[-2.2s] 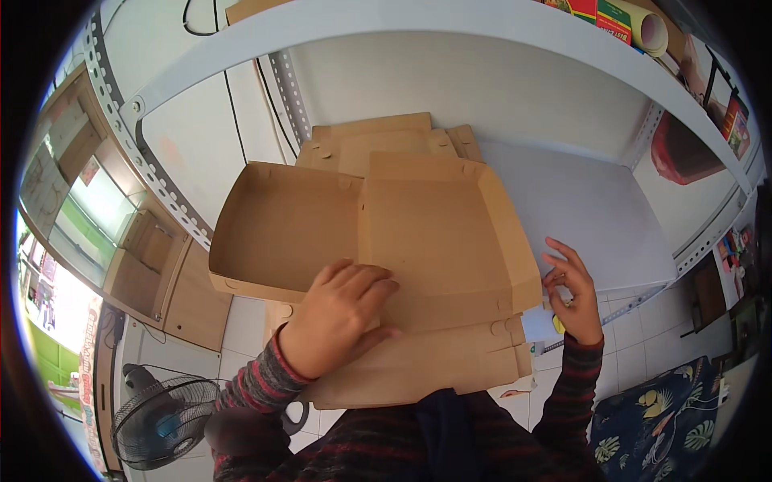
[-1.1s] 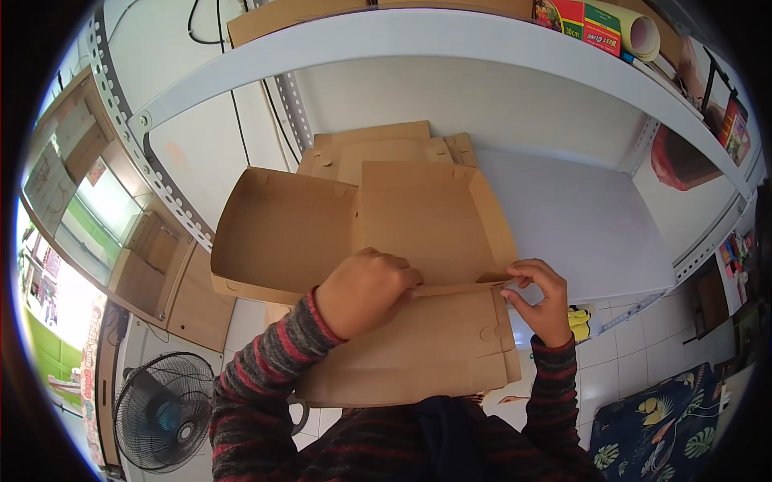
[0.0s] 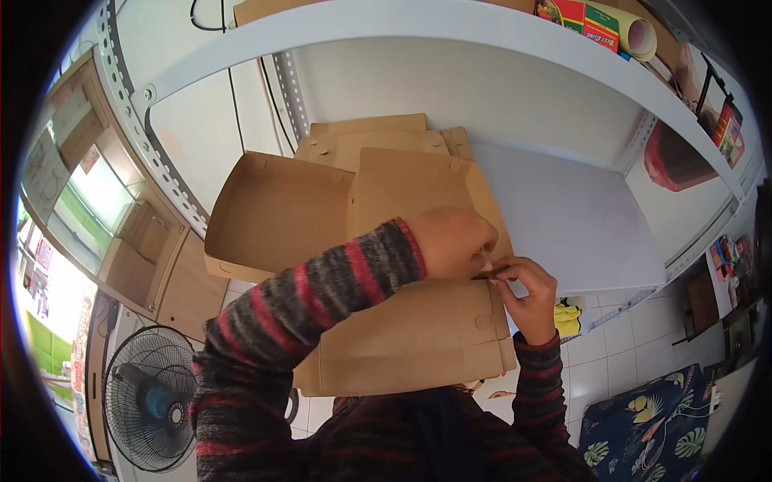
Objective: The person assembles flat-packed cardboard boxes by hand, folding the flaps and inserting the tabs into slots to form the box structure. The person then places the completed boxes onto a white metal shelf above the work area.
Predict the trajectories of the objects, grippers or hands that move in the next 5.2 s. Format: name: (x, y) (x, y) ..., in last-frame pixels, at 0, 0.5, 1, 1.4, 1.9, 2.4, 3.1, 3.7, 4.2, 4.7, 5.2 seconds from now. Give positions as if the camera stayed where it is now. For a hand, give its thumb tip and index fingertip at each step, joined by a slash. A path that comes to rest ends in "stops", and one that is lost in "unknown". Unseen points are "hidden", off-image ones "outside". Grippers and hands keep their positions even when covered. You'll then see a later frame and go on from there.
left hand: (478, 262)/(477, 252) (477, 272)/(482, 265) (478, 275)/(481, 263) (480, 274)/(480, 263) (481, 281)/(480, 270) (474, 294)/(480, 278) (462, 296)/(482, 275) (378, 269)/(388, 251) (237, 268)/(208, 237) (246, 270)/(214, 240) (251, 271)/(215, 247)
right hand: (498, 281)/(504, 277) (496, 289)/(503, 293) (497, 287)/(503, 295) (500, 285)/(505, 293) (499, 286)/(505, 294) (497, 283)/(508, 276) (494, 278)/(499, 272) (489, 278)/(491, 276) (490, 274)/(492, 277) (485, 275)/(490, 276) (480, 273)/(487, 271)

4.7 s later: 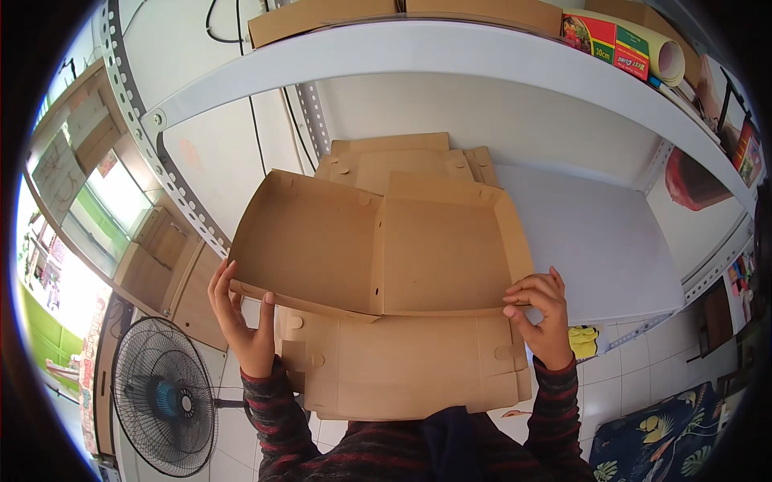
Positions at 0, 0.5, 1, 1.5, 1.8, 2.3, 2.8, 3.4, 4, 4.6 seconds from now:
brown cardboard box: (381, 249) (381, 249) (381, 247) (381, 252) (377, 253) (443, 273) (453, 278) (437, 273) (430, 227) (432, 223)
left hand: (265, 294)/(233, 263) (270, 296)/(234, 271) (276, 295)/(236, 270) (275, 295)/(236, 271) (267, 294)/(225, 272) (306, 407)/(341, 355) (331, 307)/(326, 286) (355, 233)/(354, 251) (350, 212)/(356, 211) (350, 217)/(358, 205)
right hand: (506, 305)/(511, 306) (501, 303)/(508, 301) (483, 204)/(489, 190) (476, 214)/(492, 218) (532, 213)/(539, 189) (597, 271)/(587, 247) (557, 276)/(558, 240) (505, 231)/(502, 225) (497, 200)/(493, 191) (501, 207)/(498, 206)

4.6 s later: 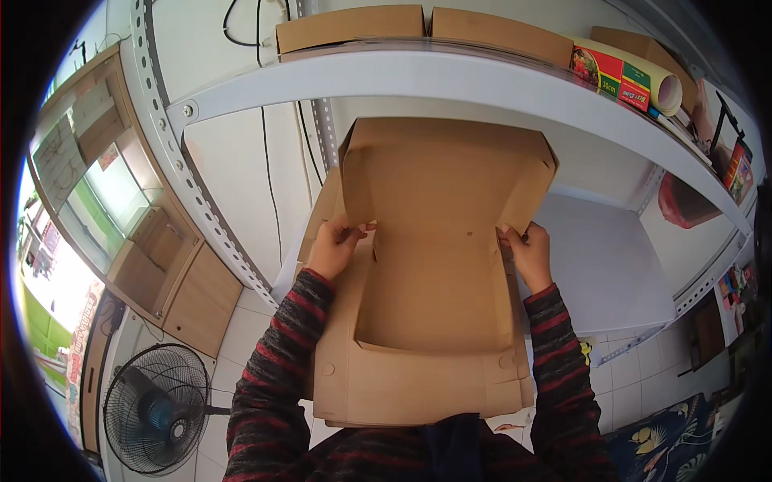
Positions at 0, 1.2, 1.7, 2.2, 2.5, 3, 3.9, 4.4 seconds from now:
brown cardboard box: (439, 239) (434, 285) (434, 283) (436, 284) (434, 285) (431, 284) (435, 281) (450, 294)
left hand: (360, 229)/(367, 218) (359, 347)/(349, 308) (351, 344)/(354, 334) (355, 341)/(351, 335) (354, 340)/(351, 336) (345, 348)/(344, 315) (363, 324)/(357, 312) (371, 378)/(356, 303)
right hand: (505, 225)/(501, 224) (498, 354)/(508, 306) (492, 351)/(498, 312) (488, 348)/(515, 304) (488, 349)/(511, 306) (491, 355)/(501, 317) (489, 357)/(507, 304) (512, 362)/(543, 349)

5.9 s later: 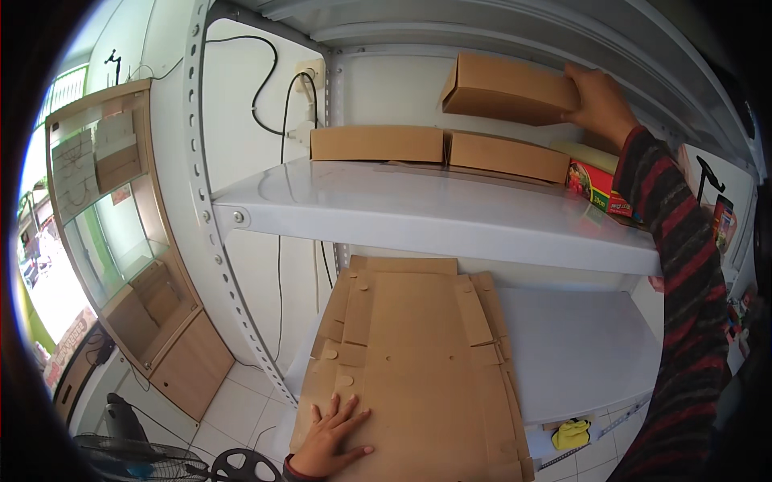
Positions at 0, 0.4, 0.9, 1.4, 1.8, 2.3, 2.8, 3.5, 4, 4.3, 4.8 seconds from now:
brown cardboard box: (511, 90) (511, 115) (508, 120) (511, 126) stops
right hand: (568, 114)/(571, 82) (569, 149)/(562, 107) (558, 160)/(548, 117) (539, 134)/(531, 110) (543, 118)/(535, 100) (538, 128)/(526, 109) unknown

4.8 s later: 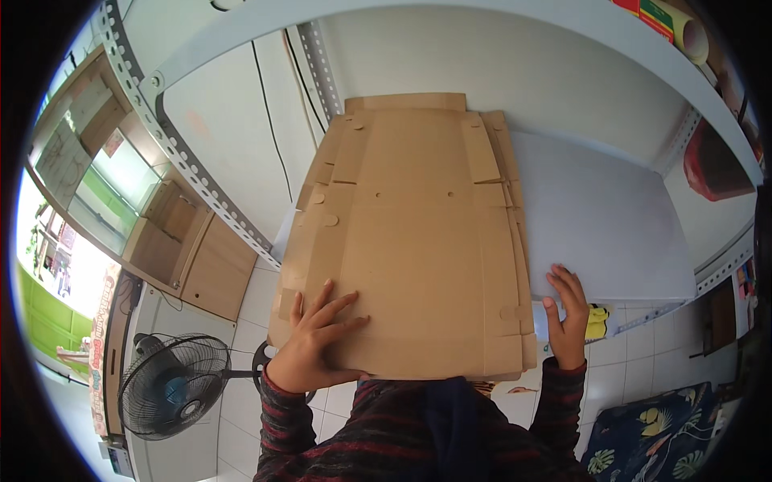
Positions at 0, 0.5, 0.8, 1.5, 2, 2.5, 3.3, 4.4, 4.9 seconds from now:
flat die-cut cardboard box blank: (414, 212) (414, 212) (411, 212) (409, 211) (410, 213) (411, 213) (414, 194) (412, 186) (412, 184)
left hand: (364, 382)/(365, 323) (327, 333)/(303, 292) (317, 318)/(299, 290) (311, 302)/(299, 285) (319, 311)/(303, 281) (323, 315)/(305, 280) (313, 296)/(295, 258) (292, 274)/(305, 250) (287, 279)/(311, 266)
right hand: (545, 299)/(552, 277) (511, 330)/(520, 300) (508, 325)/(514, 294) (515, 320)/(515, 292) (511, 333)/(517, 284) (492, 333)/(501, 288) (534, 261)/(532, 223) (525, 137)/(486, 151) (496, 126)/(475, 129)

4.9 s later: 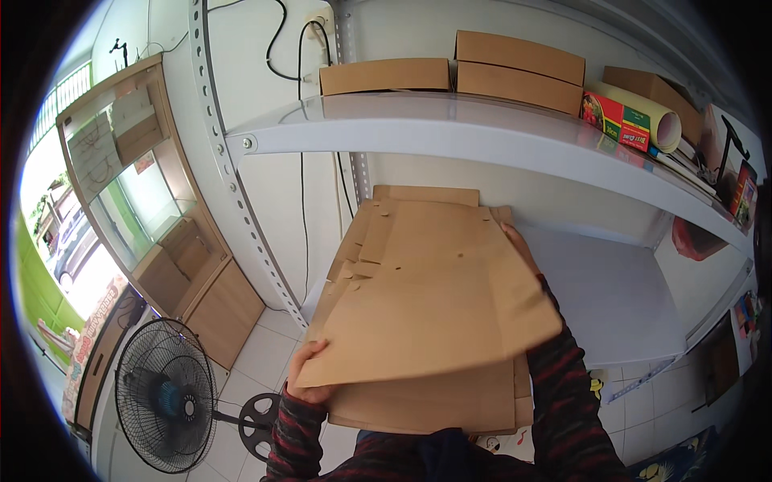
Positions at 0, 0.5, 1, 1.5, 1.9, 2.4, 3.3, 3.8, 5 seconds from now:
flat die-cut cardboard box blank: (427, 269) (424, 290) (424, 284) (430, 286) (433, 282) (439, 280) (436, 278) (437, 277) (441, 274)
left hand: (313, 337)/(337, 330) (335, 274)/(355, 278) (367, 229)/(380, 238) (380, 241)/(383, 234) (378, 244)/(386, 229) (386, 235)/(389, 232) (386, 228)/(391, 232) (373, 220)/(381, 214) (390, 211)/(391, 208)
right hand: (502, 221)/(484, 223) (487, 252)/(487, 237) (488, 249)/(493, 233) (495, 244)/(502, 228) (503, 237)/(507, 230) (552, 183)/(555, 180) (483, 199)/(487, 192) (458, 202)/(472, 188) (526, 216)/(543, 202)

